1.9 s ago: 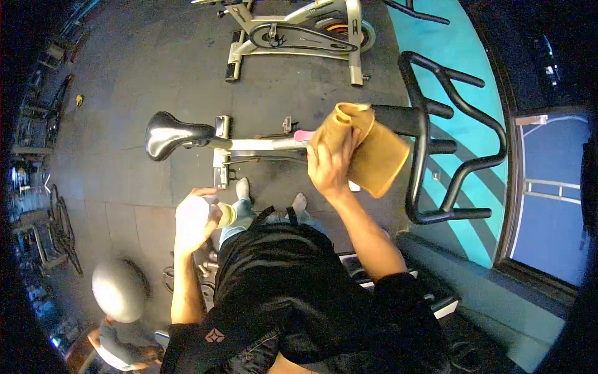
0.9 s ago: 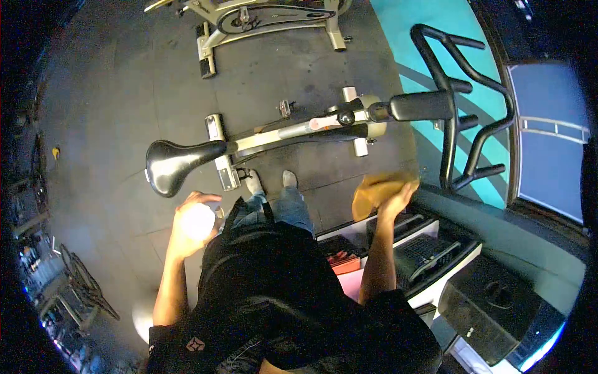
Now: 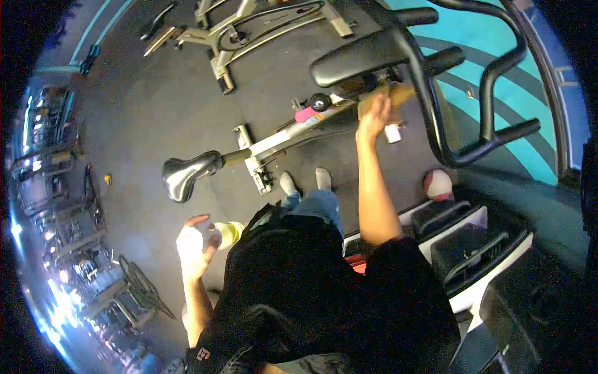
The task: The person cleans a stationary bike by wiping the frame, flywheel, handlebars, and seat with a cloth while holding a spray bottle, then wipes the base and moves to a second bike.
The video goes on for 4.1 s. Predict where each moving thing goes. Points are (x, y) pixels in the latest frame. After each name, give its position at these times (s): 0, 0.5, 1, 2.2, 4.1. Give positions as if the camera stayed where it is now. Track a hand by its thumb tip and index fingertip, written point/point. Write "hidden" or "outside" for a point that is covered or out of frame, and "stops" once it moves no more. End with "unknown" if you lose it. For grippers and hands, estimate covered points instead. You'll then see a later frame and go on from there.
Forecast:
yellow cleaning cloth: (385, 97) (191, 176) (204, 164) (279, 197) (187, 165)
white-topped spray bottle with yellow liquid: (210, 238) (209, 257) (210, 258) (183, 196) (170, 237)
left hand: (216, 239)/(206, 219) (215, 253)/(201, 239) (213, 253)/(199, 246) (187, 198)/(184, 185) (177, 236)/(176, 225)
right hand: (375, 97)/(381, 94) (192, 175)/(197, 172) (198, 169)/(199, 141) (287, 202)/(300, 187) (174, 145)/(187, 143)

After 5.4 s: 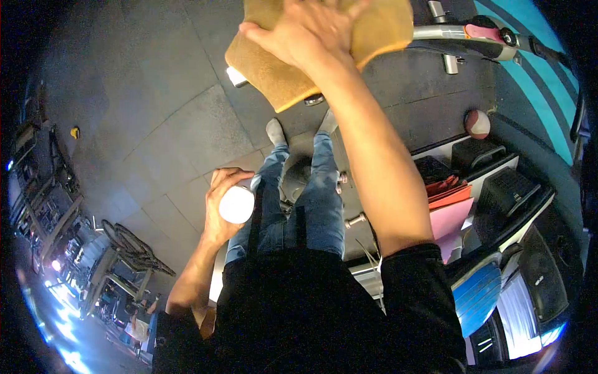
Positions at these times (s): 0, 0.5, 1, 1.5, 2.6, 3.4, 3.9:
yellow cleaning cloth: (313, 51) (350, 28) (329, 46) (376, 86) (282, 138) (355, 47) (324, 58)
white-topped spray bottle with yellow liquid: (237, 204) (239, 209) (235, 211) (228, 216) (214, 217) (261, 232) (298, 221)
left hand: (252, 199)/(251, 175) (255, 205)/(254, 182) (251, 209)/(248, 187) (244, 213)/(240, 193) (225, 213)/(218, 192) (265, 230)/(252, 206) (302, 223)/(291, 197)
right hand: (253, 23)/outside (368, 1)/(365, 8) (353, 63)/(345, 53) (401, 85)/(382, 74) (332, 118)/(318, 108) (381, 37)/(360, 30) (364, 42)/(345, 37)

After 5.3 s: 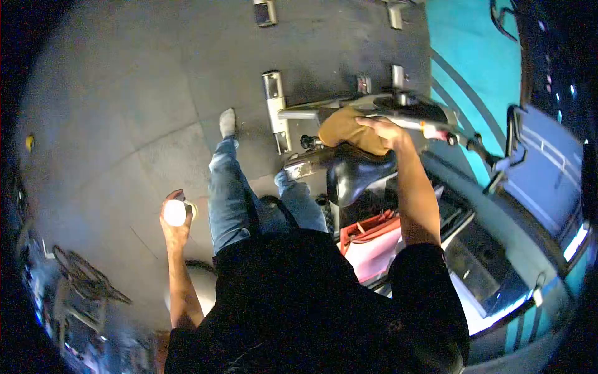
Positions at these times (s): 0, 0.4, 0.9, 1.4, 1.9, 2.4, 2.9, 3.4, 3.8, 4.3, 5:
yellow cleaning cloth: (350, 129) (496, 253) (369, 189) (387, 147) (347, 197) (394, 152) (371, 175) (362, 161) (334, 149) (347, 146) (355, 133)
white-topped spray bottle with yellow liquid: (178, 212) (162, 182) (176, 236) (157, 259) (183, 241) (144, 170) (135, 70) (169, 84) (163, 73) (203, 27) (275, 23)
left hand: (188, 210)/(180, 192) (176, 186)/(174, 161) (183, 236)/(170, 205) (158, 257)/(144, 233) (187, 236)/(178, 210) (153, 165)/(153, 133) (140, 77)/(154, 53) (176, 100)/(188, 77) (164, 92)/(183, 70) (191, 49)/(220, 35) (266, 34)/(284, 34)
right hand: (360, 124)/(358, 123) (508, 288)/(505, 271) (353, 185)/(377, 179) (392, 152)/(384, 139) (314, 207)/(339, 195) (395, 144)/(390, 146) (337, 180)/(359, 167) (337, 143)/(341, 145) (300, 150)/(309, 153) (325, 124)/(339, 129) (347, 117)/(363, 121)

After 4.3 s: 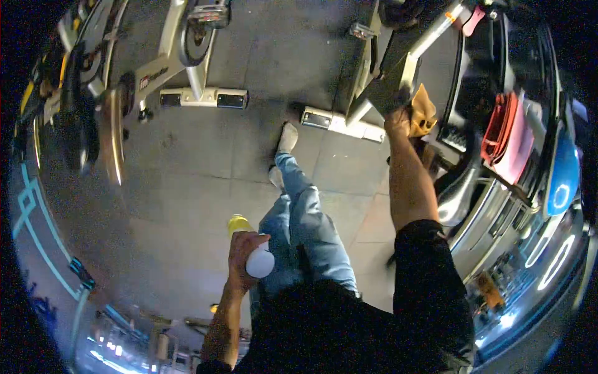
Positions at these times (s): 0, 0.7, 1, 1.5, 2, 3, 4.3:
yellow cleaning cloth: (420, 112) (412, 95) (416, 87) (411, 86) (416, 76) (457, 8) hidden
white-topped spray bottle with yellow liquid: (252, 248) (260, 142) (296, 110) (385, 46) (349, 56) (301, 84) (289, 109)
left hand: (268, 261)/(265, 238) (268, 154)/(275, 137) (304, 117)/(311, 104) (402, 53)/(405, 42) (353, 65)/(364, 54) (310, 92)/(318, 81) (297, 111)/(304, 100)
right hand: (386, 116)/(399, 104) (392, 87)/(405, 74) (406, 64)/(420, 61) (403, 83)/(417, 81) (406, 68)/(427, 76) (432, 3)/outside (422, 33)/(441, 34)

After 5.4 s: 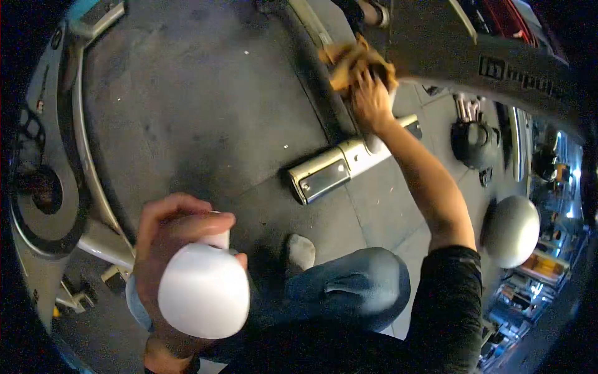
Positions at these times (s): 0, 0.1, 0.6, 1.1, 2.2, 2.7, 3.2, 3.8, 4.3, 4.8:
yellow cleaning cloth: (357, 65) (352, 52) (329, 47) (361, 151) (325, 155) (396, 203) (317, 175) (310, 170) (416, 179) (351, 137)
white-topped spray bottle with yellow liquid: (204, 285) (204, 279) (216, 228) (211, 276) (285, 275) (293, 209) (285, 231) (256, 229) (251, 212) (256, 201)
left hand: (255, 258)/(231, 222) (252, 241)/(226, 215) (248, 218)/(233, 189) (262, 249)/(229, 227) (298, 270)/(311, 247) (311, 218)/(316, 198) (287, 241)/(307, 219) (267, 241)/(279, 217) (261, 222)/(272, 199) (265, 212)/(275, 188)
right hand: (357, 102)/(356, 84) (349, 99)/(347, 81) (313, 49)/(317, 31) (368, 168)/(368, 161) (317, 172)/(325, 147) (414, 216)/(404, 207) (302, 197)/(298, 178) (298, 185)/(297, 168) (399, 192)/(406, 179) (317, 136)/(330, 136)

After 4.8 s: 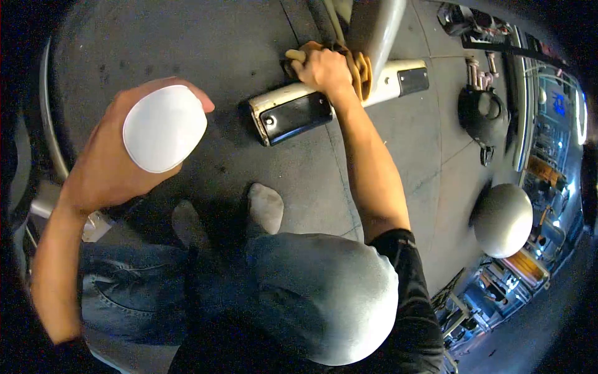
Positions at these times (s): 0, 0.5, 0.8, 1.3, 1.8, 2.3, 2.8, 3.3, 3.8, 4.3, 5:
yellow cleaning cloth: (338, 67) (345, 133) (436, 47) (382, 64) (459, 4) outside (540, 35) hidden (516, 22) (497, 19) (348, 95)
white-topped spray bottle with yellow liquid: (163, 131) (149, 140) (169, 145) (163, 138) (150, 160) (147, 184) (156, 198) (147, 191) (157, 185) (167, 179) (139, 201)
left hand: (177, 149)/(194, 111) (155, 160)/(167, 121) (186, 162)/(209, 104) (173, 158)/(190, 115) (176, 184)/(192, 139) (182, 206)/(201, 154) (188, 213)/(216, 164) (172, 203)/(190, 159) unknown
right hand: (292, 62)/(311, 65) (350, 144)/(348, 136) (395, 54)/(424, 39) (377, 69)/(390, 60) (494, 25)/(494, 16) (392, 4)/outside unknown

